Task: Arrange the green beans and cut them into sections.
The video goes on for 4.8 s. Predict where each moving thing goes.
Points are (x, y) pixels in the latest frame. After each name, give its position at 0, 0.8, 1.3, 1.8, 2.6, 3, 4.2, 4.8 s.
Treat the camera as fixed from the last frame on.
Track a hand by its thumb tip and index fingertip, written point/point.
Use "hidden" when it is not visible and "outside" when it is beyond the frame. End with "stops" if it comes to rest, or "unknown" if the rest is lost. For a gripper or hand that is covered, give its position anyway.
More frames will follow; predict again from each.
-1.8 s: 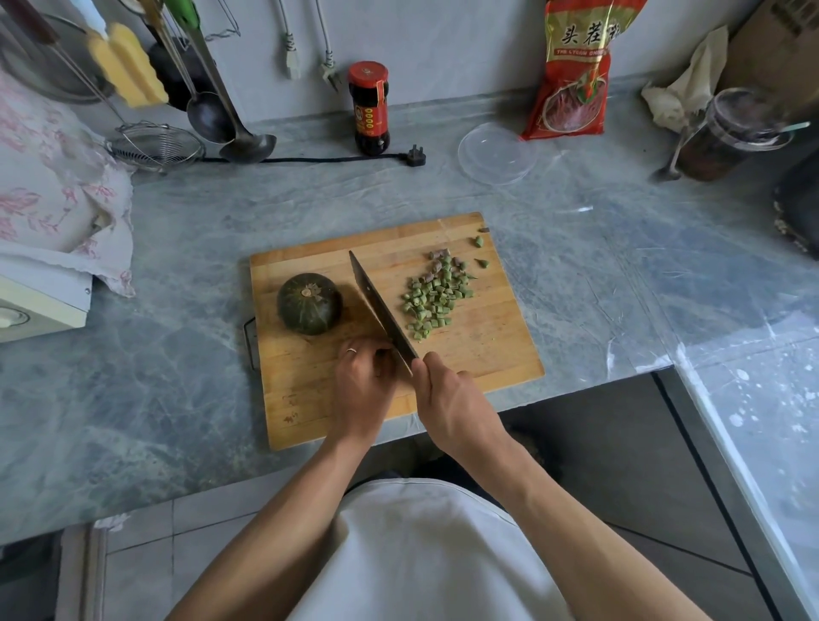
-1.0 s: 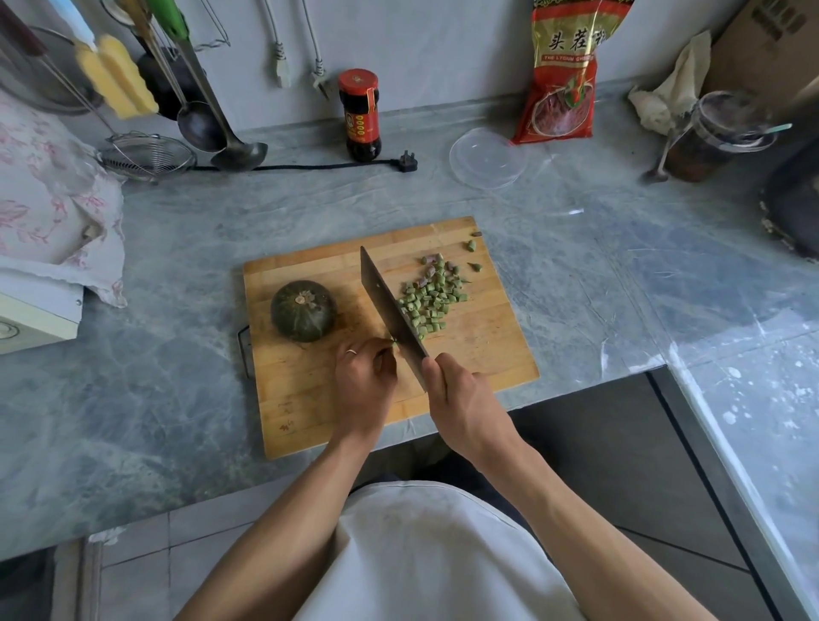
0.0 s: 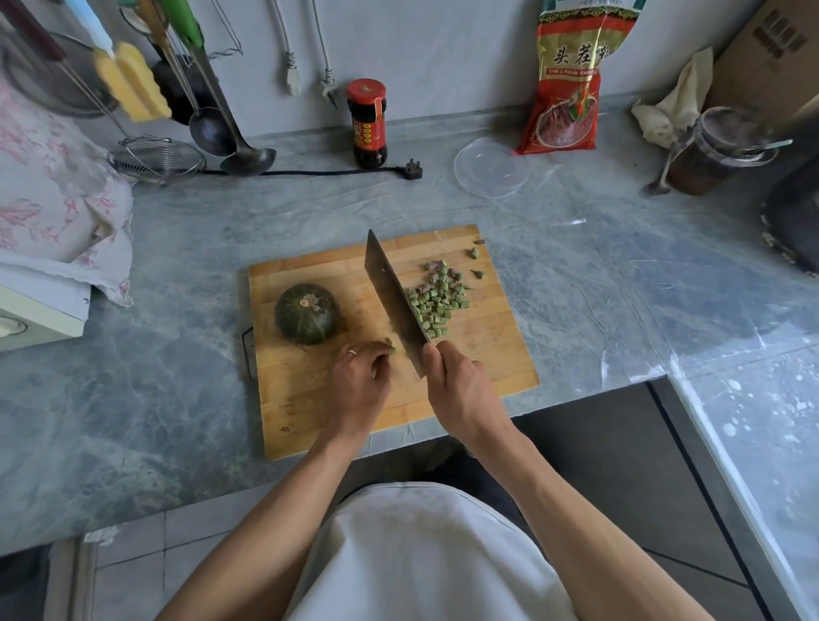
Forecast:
cleaver with wooden handle: (399, 307) (387, 319) (402, 316) (388, 321) (373, 310) (393, 299) (455, 249) (462, 247)
pile of chopped green beans: (438, 298) (438, 298) (438, 298) (438, 298) (438, 298) (438, 298) (437, 295) (481, 273)
left hand: (383, 358)/(392, 351) (384, 356)/(393, 359) (383, 353)/(380, 353) (377, 354)/(385, 363) (377, 360)/(385, 366) (382, 345)/(383, 347) (438, 317)/(394, 294) (416, 262)/(385, 239)
right hand: (427, 343)/(433, 374) (412, 363)/(420, 388) (428, 347)/(431, 381) (415, 358)/(423, 391) (401, 346)/(405, 374) (427, 329)/(425, 363) (502, 279)/(501, 316) (499, 280)/(512, 282)

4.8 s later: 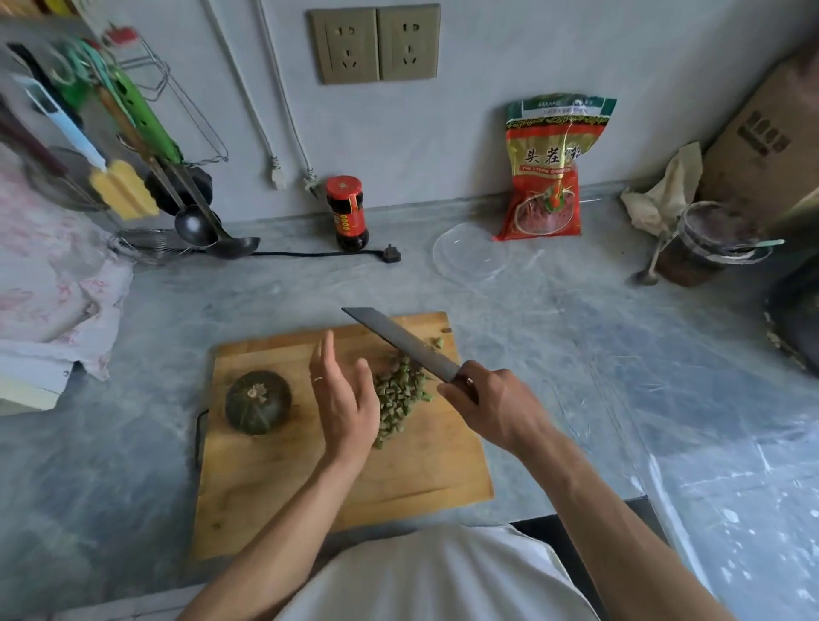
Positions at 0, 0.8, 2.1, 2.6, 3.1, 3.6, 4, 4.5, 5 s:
cleaver with wooden handle: (409, 346) (413, 401) (444, 324) (416, 345) (422, 352) (428, 345) (421, 358) (455, 339) (505, 354)
left hand: (359, 361)/(334, 335) (398, 350)/(423, 337) (402, 377)/(382, 352) (414, 374)/(390, 353) (377, 381)/(353, 360) (377, 370)/(373, 356) (411, 443)/(361, 380) (392, 412)/(384, 394) (421, 411)/(427, 403)
right hand: (443, 385)/(463, 384) (440, 434)/(451, 413) (470, 366)/(467, 374) (447, 388)/(446, 397) (453, 390)/(446, 401) (458, 388)/(451, 396) (451, 393)/(441, 403) (473, 397)/(468, 394) (495, 407)/(508, 404)

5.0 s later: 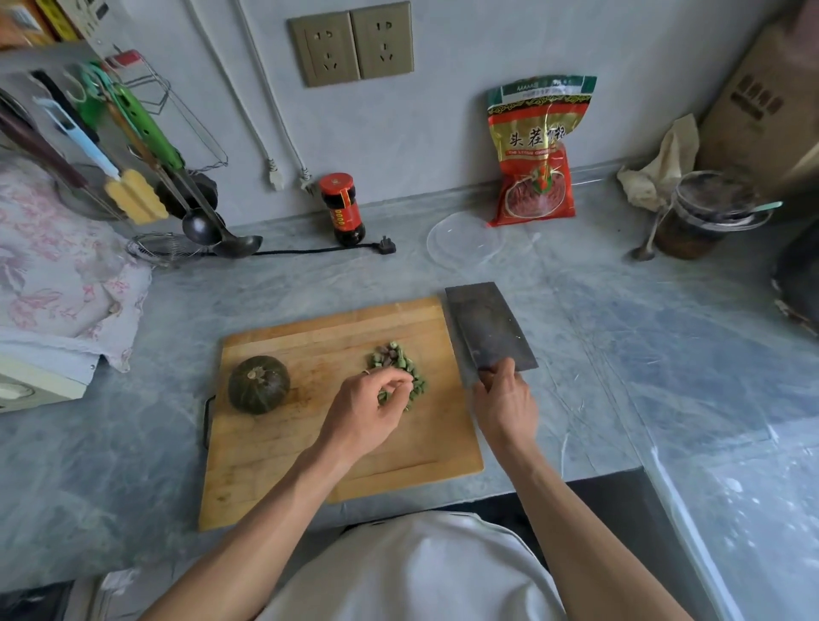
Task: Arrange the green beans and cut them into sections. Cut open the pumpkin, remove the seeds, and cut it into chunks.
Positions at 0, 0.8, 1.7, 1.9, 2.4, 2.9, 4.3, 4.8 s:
cleaver with wooden handle: (491, 330) (461, 332) (461, 332) (477, 333) (396, 286) (263, 336) (259, 350) (211, 365)
small dark green pumpkin: (258, 384) (259, 384) (377, 368) (405, 368) (318, 391) (254, 388) (274, 384) (251, 399)
left hand: (405, 384)/(412, 377) (235, 374)/(224, 377) (377, 363)/(366, 338) (403, 361)/(397, 351) (320, 379)/(303, 376) (279, 405)/(243, 361) (291, 409)/(252, 363) (284, 408)/(253, 380)
right hand: (484, 382)/(496, 379) (301, 378)/(303, 376) (476, 398)/(482, 399) (479, 402)/(493, 386) (412, 353)/(425, 373) (295, 388)/(318, 408) (295, 405)/(317, 428) (271, 399)/(305, 440)

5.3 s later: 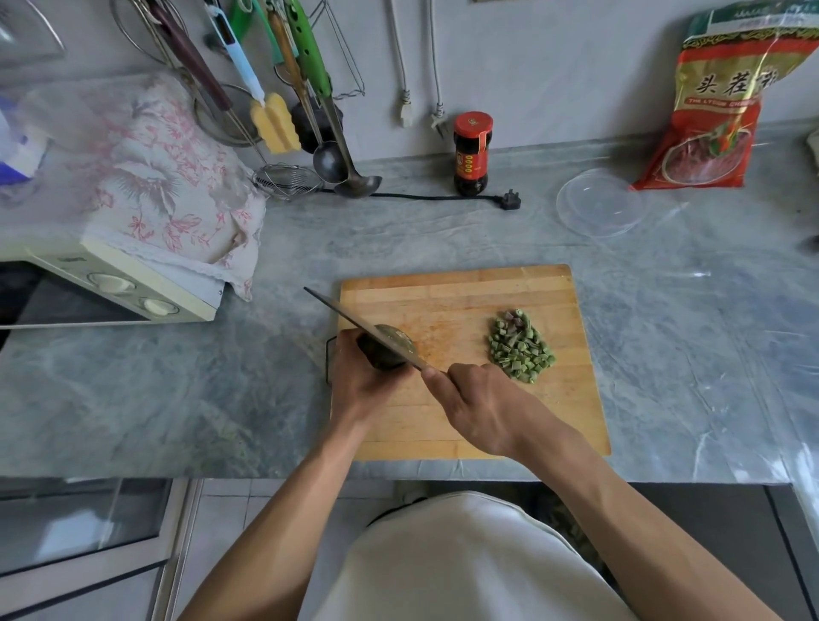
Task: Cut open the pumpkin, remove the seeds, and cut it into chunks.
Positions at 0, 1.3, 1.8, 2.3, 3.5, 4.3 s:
cleaver with wooden handle: (371, 332) (393, 316) (374, 319) (375, 315) (403, 307) (371, 335)
left hand: (419, 365)/(409, 356) (424, 356)/(388, 338) unknown
right hand: (426, 364)/(457, 405) (439, 332)/(469, 386) (417, 344)/(449, 383) (416, 340)/(432, 376) (441, 340)/(443, 392) (423, 371)/(442, 425)

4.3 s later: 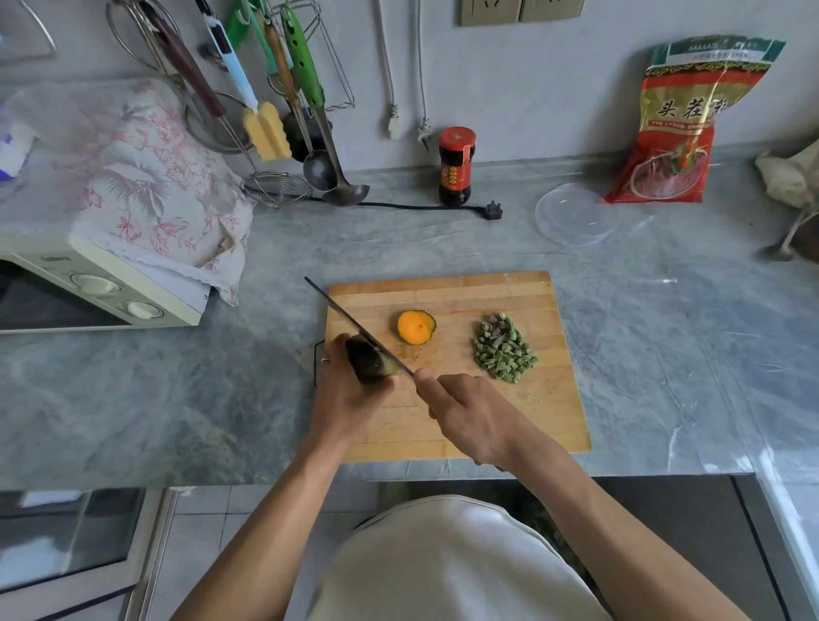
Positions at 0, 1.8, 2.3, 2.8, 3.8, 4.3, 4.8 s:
cleaver with wooden handle: (365, 332) (364, 329) (367, 330) (359, 338) (413, 292) (441, 295) (472, 296)
small dark green pumpkin: (371, 359) (373, 358) (367, 360) (359, 366) (347, 346) (345, 337) (342, 328)
larger round orange pumpkin slice: hidden hidden hidden (393, 329) (393, 329) (393, 329) (412, 337)
left hand: (394, 380)/(369, 352) (402, 365)/(358, 341) (398, 370)/(354, 339) (388, 382)/(345, 345) (369, 371)/(343, 322) (380, 338)/(373, 291) (400, 350)/(435, 311)
right hand: (416, 366)/(434, 419) (417, 353)/(423, 380) (414, 344)/(436, 391) (403, 364)/(420, 400) (446, 322)/(452, 367) (469, 328)/(470, 373) (497, 334)/(493, 379)

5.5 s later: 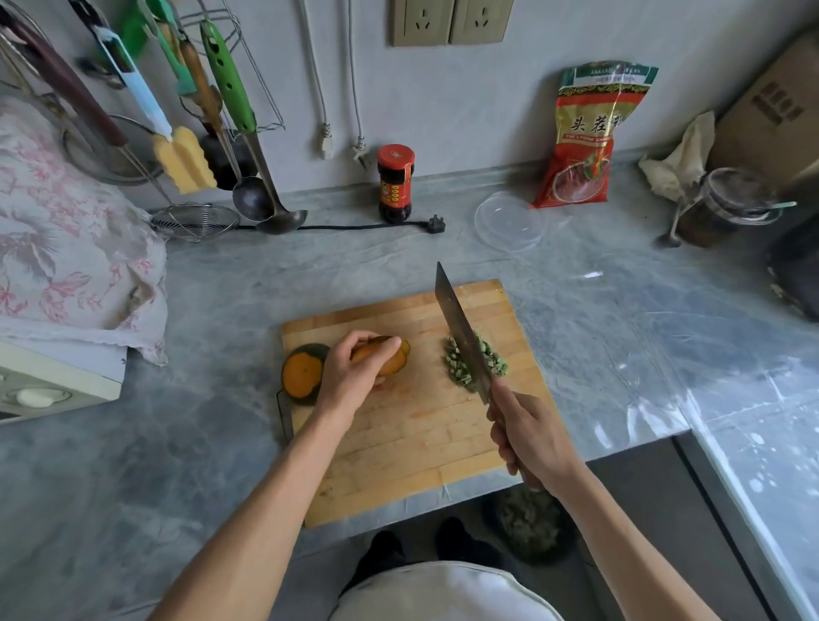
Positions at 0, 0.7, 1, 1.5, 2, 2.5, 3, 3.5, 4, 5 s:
cleaver with wooden handle: (465, 337) (677, 388) (768, 437) (769, 458) (702, 410) (450, 327) (384, 330) (378, 319) (381, 322) (385, 339)
small dark green pumpkin: (307, 374) (307, 374) (307, 374) (307, 374) (307, 374) (307, 374) (317, 368) (331, 361) (336, 370) (368, 383)
small pumpkin end slice: (394, 355) (524, 411) (524, 444) (525, 488) (525, 523) (525, 523) hidden hidden hidden hidden
larger round orange pumpkin slice: (380, 356) (500, 414) (533, 468) (548, 538) (548, 538) (548, 538) (548, 538) hidden hidden hidden
left hand: (397, 338)/(385, 341) (554, 403)/(544, 410) (629, 475)/(612, 477) (605, 528)/(589, 529) (560, 468)/(573, 468) (351, 406)/(351, 398) (346, 387)/(291, 342) (361, 381)/(308, 330) (362, 378)/(319, 359) (404, 402)/(347, 370)
right hand: (493, 375)/(492, 424) (705, 449)/(693, 505) (800, 509)/(797, 561) (788, 523)/outside (723, 484)/(743, 526) (481, 408)/(518, 435) (406, 387)/(429, 410) (406, 372)/(427, 394) (417, 361)/(428, 392) (430, 368)/(440, 405)

